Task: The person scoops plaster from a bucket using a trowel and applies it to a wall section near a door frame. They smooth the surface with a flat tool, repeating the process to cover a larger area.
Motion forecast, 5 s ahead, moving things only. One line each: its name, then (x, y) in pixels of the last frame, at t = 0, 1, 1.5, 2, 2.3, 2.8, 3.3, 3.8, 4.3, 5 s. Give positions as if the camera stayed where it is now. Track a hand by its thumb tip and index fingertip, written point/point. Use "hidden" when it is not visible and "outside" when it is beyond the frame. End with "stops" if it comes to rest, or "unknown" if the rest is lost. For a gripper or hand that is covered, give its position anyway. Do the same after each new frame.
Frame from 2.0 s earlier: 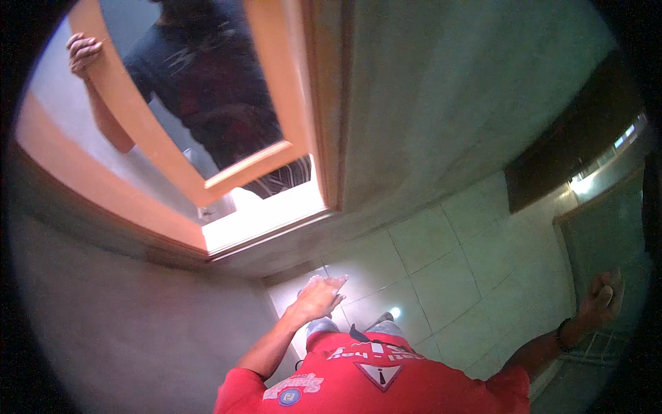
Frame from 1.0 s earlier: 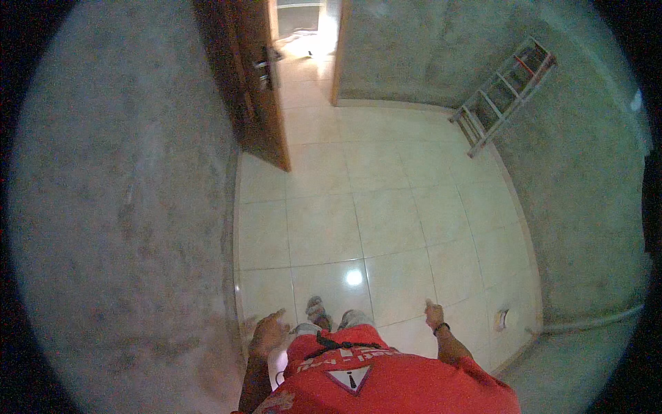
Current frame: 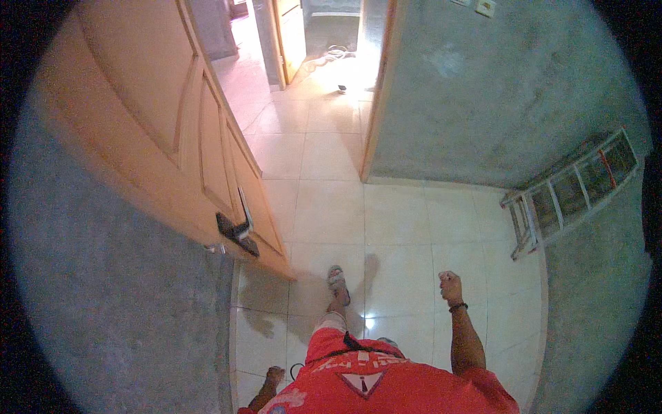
left hand: (286, 372)/(284, 373) (303, 210)/(304, 214) (295, 187)/(293, 190) (271, 140)/(271, 141) (270, 114)/(269, 115) (238, 100)/(238, 102) (235, 87)/(232, 88) (251, 105)/(247, 104) (220, 98)/(222, 100) (220, 80)/(219, 84)
right hand: (440, 276)/(439, 281) (335, 123)/(330, 122) (350, 132)/(346, 133) (333, 101)/(334, 103) (301, 60)/(301, 61) (253, 60)/(251, 61) (262, 62)/(261, 63) (270, 68)/(270, 70) (246, 57)/(248, 60) (266, 63)/(267, 64)

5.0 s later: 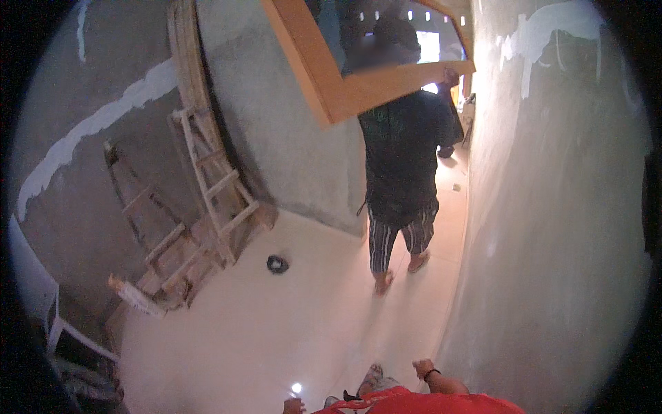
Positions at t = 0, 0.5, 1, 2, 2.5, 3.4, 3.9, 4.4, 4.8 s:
left hand: (304, 397)/(301, 394) (320, 340)/(317, 340) (331, 277)/(329, 275) (379, 230)/(376, 230) (382, 165)/(382, 168) (380, 152)/(381, 154) (371, 131)/(372, 133) (375, 138)/(373, 141) (365, 126)/(363, 127)
right hand: (413, 366)/(414, 364) (424, 321)/(422, 317) (433, 307)/(436, 309) (449, 192)/(448, 195) (450, 184)/(451, 185) (425, 136)/(426, 139) (420, 137)/(419, 137) (405, 114)/(405, 116) (408, 121)/(408, 122)

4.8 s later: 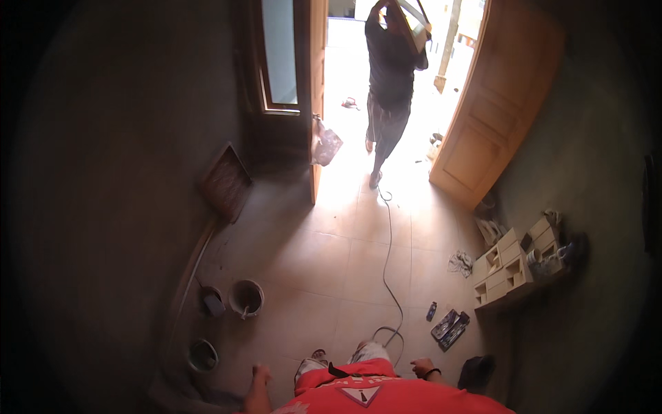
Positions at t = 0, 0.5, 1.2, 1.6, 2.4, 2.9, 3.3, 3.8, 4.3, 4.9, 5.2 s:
left hand: (269, 374)/(265, 373) (302, 258)/(303, 260) (323, 213)/(323, 217) (352, 151)/(350, 155) (373, 157)/(373, 161) (361, 125)/(360, 128) (375, 118)/(374, 122) (378, 115)/(376, 119) (387, 100)/(386, 102) (417, 100)/(416, 102) (424, 101)/(423, 104)
right hand: (413, 371)/(409, 364) (412, 319)/(414, 315) (418, 212)/(417, 215) (429, 201)/(427, 204) (431, 141)/(430, 144) (429, 145)/(427, 146) (427, 137)/(426, 138) (432, 120)/(431, 122) (436, 116)/(435, 119) (445, 117)/(444, 118) (464, 113)/(463, 114)

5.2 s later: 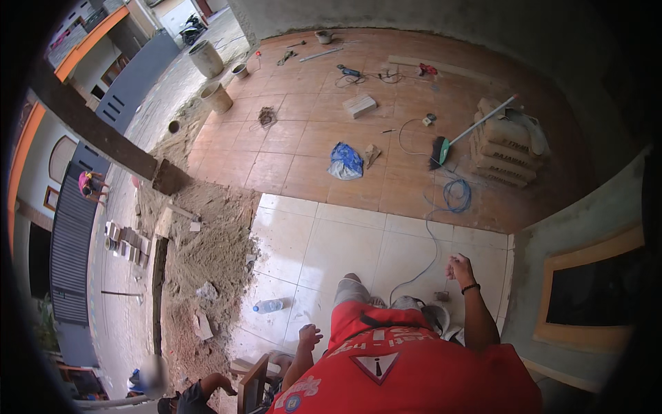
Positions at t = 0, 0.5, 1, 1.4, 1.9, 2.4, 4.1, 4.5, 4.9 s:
rectangular plastering float: (468, 342) (468, 342) (468, 342) (468, 342) (468, 342) (468, 342) (480, 342) (493, 319) (491, 321)
left hand: (315, 326)/(316, 324) (305, 221)/(305, 223) (396, 167)/(394, 168) (450, 179)/(447, 180) (515, 185)/(511, 186) (529, 221)/(526, 221) (488, 304)/(485, 308) (501, 314)/(499, 323) (499, 314)/(500, 321)
right hand: (452, 261)/(449, 263) (430, 321)/(430, 321) (438, 304)/(436, 306) (456, 316)/(453, 315) (454, 280)/(451, 278) (433, 258)/(431, 256) (477, 345)/(480, 347) (490, 321)/(494, 325) (487, 330)/(494, 325)

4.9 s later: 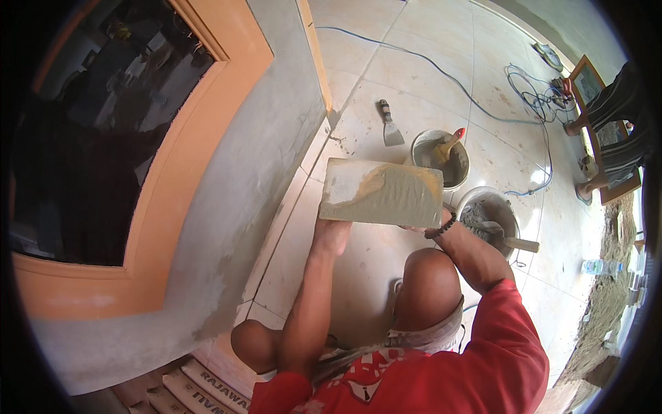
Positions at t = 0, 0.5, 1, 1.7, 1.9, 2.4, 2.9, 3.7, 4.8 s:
rectangular plastering float: (383, 193) (383, 183) (381, 190) (332, 210) (334, 211) (332, 214) (335, 215) (345, 215) (400, 181)
wooden-handled mortar trowel: (505, 239) (505, 239) (505, 239) (494, 230) (496, 231) (499, 242) (486, 242) (483, 238) (497, 210)
left hand: (358, 204)/(350, 179) (370, 206)/(367, 192) (362, 206)/(355, 181) (320, 205)/(333, 196) (320, 206)/(334, 196) (318, 207)/(332, 201) (323, 209)/(335, 203) (330, 208)/(344, 202) (389, 196)/(374, 173)
right hand: (405, 172)/(376, 175) (417, 174)/(390, 184) (409, 202)/(386, 188) (505, 242)/(509, 237) (505, 240)/(508, 238) (516, 252)/(516, 255) (500, 251)/(501, 254) (498, 251)/(488, 245) (518, 245)/(508, 239)

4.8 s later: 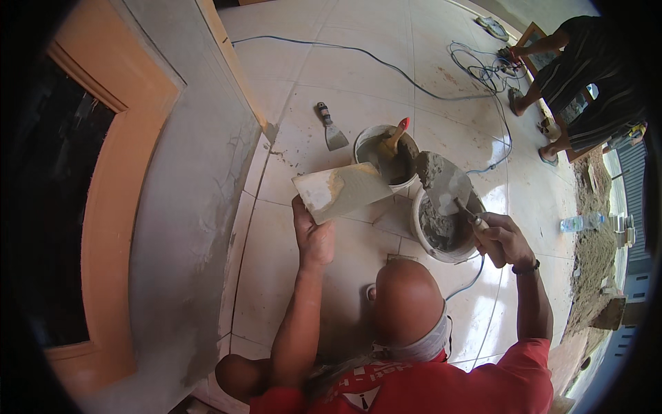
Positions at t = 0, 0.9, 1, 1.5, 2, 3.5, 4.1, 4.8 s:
rectangular plastering float: (341, 191) (341, 133) (341, 133) (320, 137) (311, 146) (295, 149) (273, 157) (283, 167)
wooden-handled mortar trowel: (455, 199) (383, 199) (386, 204) (427, 233) (372, 219) (368, 270) (364, 231) (355, 203)
left hand: (331, 210)/(312, 189) (360, 179)/(304, 158) (369, 181)/(304, 160) (330, 185)/(261, 164) (320, 195)/(264, 177) (309, 189)/(257, 162) (290, 192)/(238, 176) (287, 207)/(242, 188)
right hand: (486, 232)/(474, 227) (390, 229)/(395, 211) (393, 234)/(394, 213) (412, 260)/(418, 238) (437, 245)/(411, 256) (420, 259)/(418, 251) (420, 241)/(418, 229) (415, 245)/(406, 242)

